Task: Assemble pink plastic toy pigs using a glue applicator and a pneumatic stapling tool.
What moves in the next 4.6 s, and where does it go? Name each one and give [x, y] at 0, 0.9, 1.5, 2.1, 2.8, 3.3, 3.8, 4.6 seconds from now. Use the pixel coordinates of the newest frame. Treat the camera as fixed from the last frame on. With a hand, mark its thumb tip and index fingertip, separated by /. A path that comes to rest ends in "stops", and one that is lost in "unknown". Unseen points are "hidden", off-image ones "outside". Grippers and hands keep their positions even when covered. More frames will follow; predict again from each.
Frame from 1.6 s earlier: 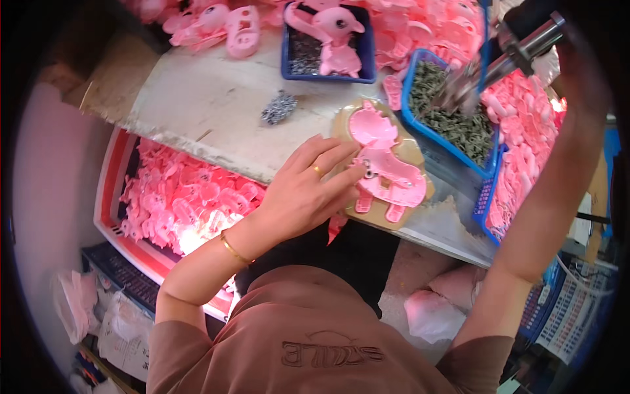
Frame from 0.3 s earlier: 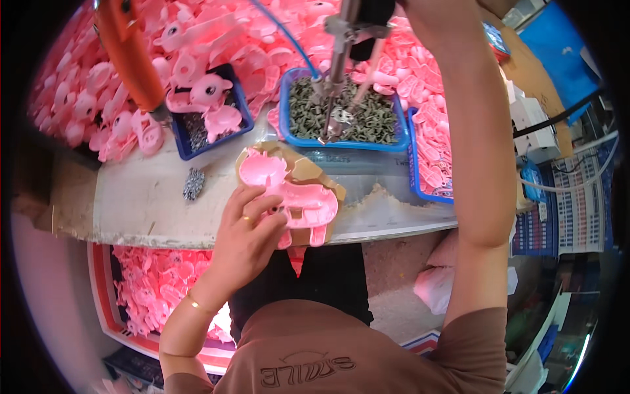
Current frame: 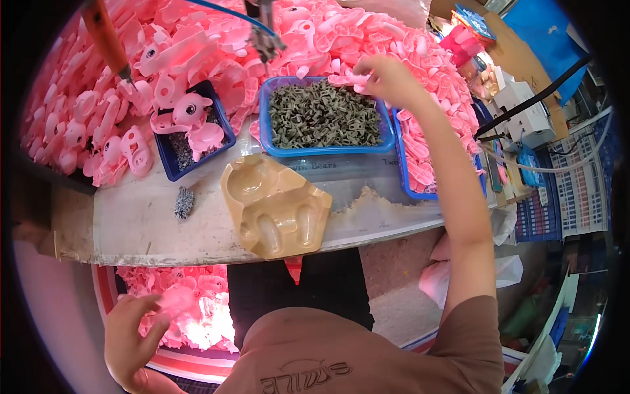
pink toy body half-shell: [126, 151] [126, 151] [126, 151] [126, 151] [126, 151] [126, 151] [123, 151] [267, 198]
pink toy leg piece: [354, 81] [284, 199] [275, 228] [291, 225] [310, 233] stops
pink toy leg piece: hidden hidden hidden [380, 46] [301, 208] [276, 230] [275, 235] [278, 242]
left hand: [164, 326]/[158, 308] [292, 222]/[300, 201] [277, 255]/[285, 236] [283, 259]/[301, 238] [304, 262]/[315, 244] [243, 255]/[250, 244] [153, 158]/[135, 139] [263, 253]/[225, 221]
right hand: [357, 79]/[350, 63] [344, 158]/[334, 148] [366, 27]/[362, 9] [364, 56]/[371, 51] [296, 224]/[292, 196] [283, 236]/[279, 206] [277, 231]/[271, 220] [307, 225]/[289, 209]

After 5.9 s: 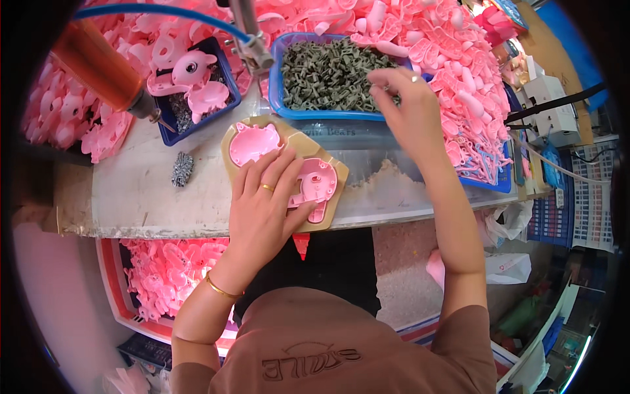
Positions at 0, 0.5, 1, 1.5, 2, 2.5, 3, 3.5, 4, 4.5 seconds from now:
pink toy body half-shell: [285, 169] [285, 169] [285, 169] [285, 169] [285, 169] [285, 169] [285, 169] [285, 169] [269, 169] [276, 171]
small grey plastic connector: hidden [371, 88] [318, 188] [297, 191] [293, 188] [315, 181] [311, 188] [303, 192] [274, 184] [276, 184]
thin pink linkage rod: hidden hidden hidden hidden [479, 145] [333, 190] [323, 189] [315, 191] [284, 185] [293, 181]
left hand: [308, 204]/[298, 161] [310, 207]/[298, 159] [317, 199]/[325, 175] [301, 195]/[308, 184] [299, 191]/[303, 183] [307, 167]/[310, 173] [302, 171]/[306, 177] [292, 176]/[300, 177] [239, 177]/[240, 169] [280, 216]/[274, 193]
right hand: [369, 95]/[368, 82] [370, 80]/[370, 77] [375, 177]/[379, 166] [475, 142]/[478, 137] [485, 144]/[484, 140] [348, 196]/[354, 175] [326, 191]/[341, 187] [315, 200]/[314, 186] [285, 192]/[285, 181] [299, 187]/[299, 178]

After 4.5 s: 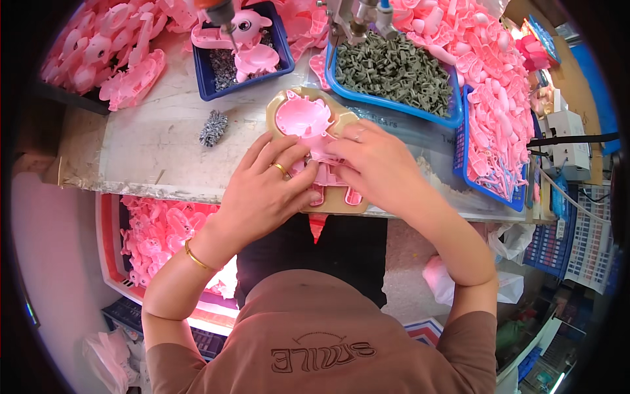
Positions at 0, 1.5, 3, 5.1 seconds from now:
orange electric screwdriver: [219, 10] outside [383, 35] outside
pink toy body half-shell: [317, 146] [330, 149] stops
thin pink linkage rod: [328, 161] [342, 159] stops
left hand: [311, 194]/[311, 168] [222, 78]/[221, 74] [337, 170]/[323, 159] [321, 204]/[331, 173]

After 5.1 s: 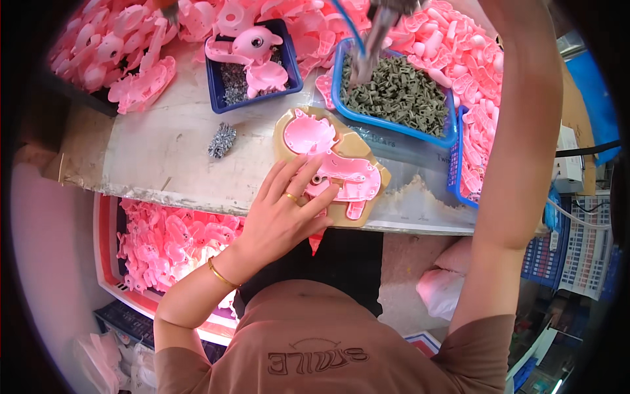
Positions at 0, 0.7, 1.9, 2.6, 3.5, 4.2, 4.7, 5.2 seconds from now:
silver pneumatic tool with blue hose: hidden [367, 107] outside stops
pink toy body half-shell: [256, 72] [256, 72] [256, 72] [256, 72] [256, 72] [257, 71] [187, 62] [330, 143]
pink toy half-shell with painted eye: [254, 43] [254, 43] [254, 43] [254, 43] [254, 43] [254, 43] [241, 63] [255, 57]
pink toy leg piece: hidden hidden [454, 73] [397, 172] [315, 187] [317, 202] stops
pink toy leg piece: hidden hidden hidden hidden [378, 155] [354, 195] [353, 197] [355, 207]
left hand: [321, 218]/[331, 189] [323, 217]/[335, 184] [189, 264]/[185, 226] [368, 211]/[402, 187] [310, 221]/[324, 202] [250, 97]/[260, 83] [178, 86]/[192, 68] [252, 136]/[259, 112]

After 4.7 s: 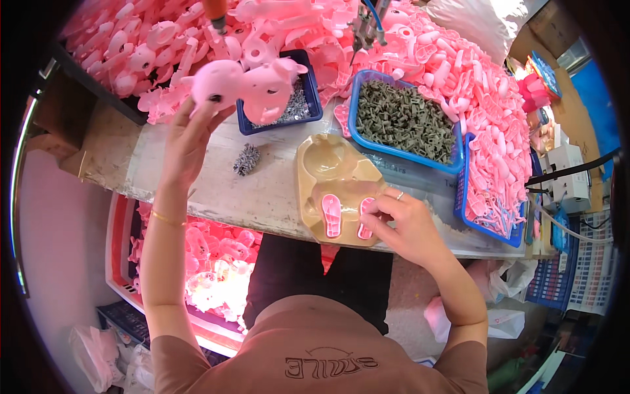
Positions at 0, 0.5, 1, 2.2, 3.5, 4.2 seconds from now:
pink toy body half-shell: [222, 84] [347, 167] [347, 188] [339, 184] stops
small grey plastic connector: hidden hidden hidden [416, 128] [360, 204] [366, 202]
thin pink linkage rod: hidden hidden hidden hidden [491, 204] [387, 205]
left hand: [213, 105]/[225, 90] [278, 157]/[284, 136] [341, 228]/[348, 176] [354, 223]/[360, 184] [355, 193]/[360, 191] [364, 185]/[363, 191]
right hand: [365, 221]/[369, 214] [374, 209]/[379, 188] [376, 224]/[382, 187] [413, 128]/[415, 138] [490, 199]/[494, 200] [385, 205]/[383, 183]

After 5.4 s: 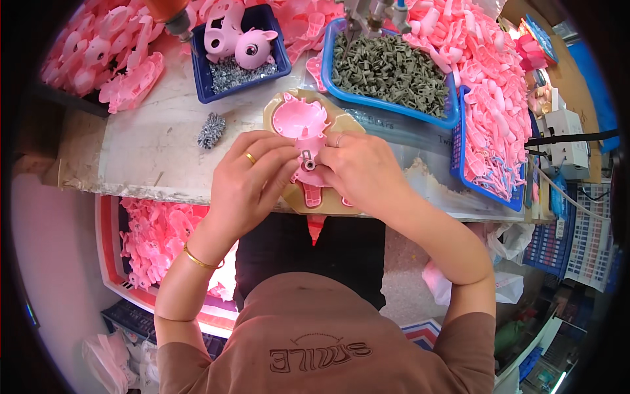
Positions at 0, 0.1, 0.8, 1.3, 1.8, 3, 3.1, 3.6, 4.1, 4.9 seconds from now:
orange electric screwdriver: [170, 12] [170, 12] [170, 12] [170, 12] outside [371, 23] [381, 23] [441, 53] [425, 66] [214, 11]
thin pink linkage rod: [318, 164] [320, 163] [333, 162] [331, 162] [340, 163] stops
left hand: [292, 166]/[297, 153] [298, 180]/[301, 165] [304, 193]/[306, 172] [306, 193]/[306, 171] [248, 127]/[247, 117] [323, 154]/[314, 141] [329, 156]/[320, 146] [340, 184]/[334, 162] [338, 186]/[333, 167] [326, 199]/[334, 170]
right hand: [321, 170]/[325, 162] [321, 170]/[324, 162] [350, 168]/[358, 161] [353, 167]/[355, 161] unknown

